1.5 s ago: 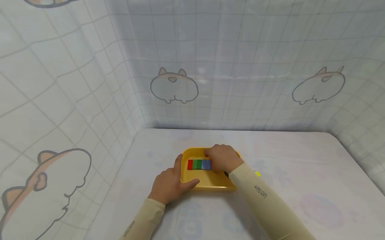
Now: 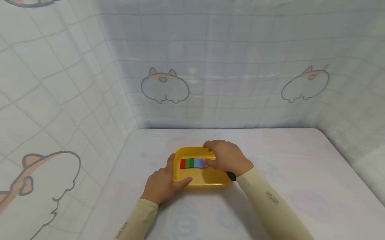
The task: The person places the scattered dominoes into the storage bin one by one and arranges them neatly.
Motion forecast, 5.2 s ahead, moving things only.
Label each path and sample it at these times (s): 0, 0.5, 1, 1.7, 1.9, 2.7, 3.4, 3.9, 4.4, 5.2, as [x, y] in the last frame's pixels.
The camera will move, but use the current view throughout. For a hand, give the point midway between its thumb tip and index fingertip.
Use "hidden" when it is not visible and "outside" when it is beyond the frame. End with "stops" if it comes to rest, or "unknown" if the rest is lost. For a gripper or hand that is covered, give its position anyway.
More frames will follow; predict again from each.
right hand: [200, 156] [221, 160] [233, 168] [250, 190] [254, 195] [258, 200] stops

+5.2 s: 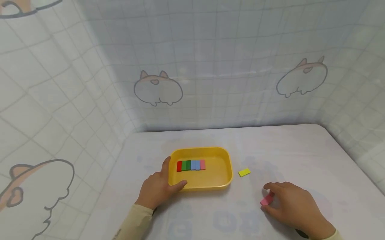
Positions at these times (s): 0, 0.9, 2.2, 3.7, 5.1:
pink domino: [266, 200] [264, 200] [231, 159] [204, 160] [205, 163]
right hand: [260, 201] [258, 200] [226, 162] [197, 160] [198, 163]

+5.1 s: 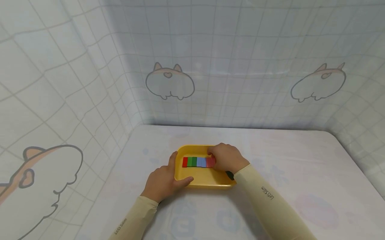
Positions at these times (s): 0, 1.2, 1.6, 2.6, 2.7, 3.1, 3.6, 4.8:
right hand: [205, 161] [226, 150] [249, 156] [253, 171] [252, 172] [250, 173] [248, 173] [245, 172]

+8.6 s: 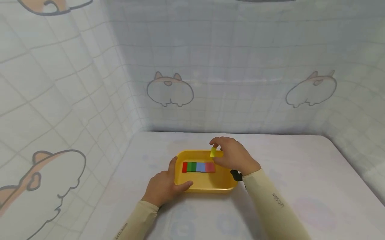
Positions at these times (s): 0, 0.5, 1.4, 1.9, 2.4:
yellow domino: [213, 153] [207, 160] [216, 165] stops
right hand: [208, 153] [201, 160] [209, 164] stops

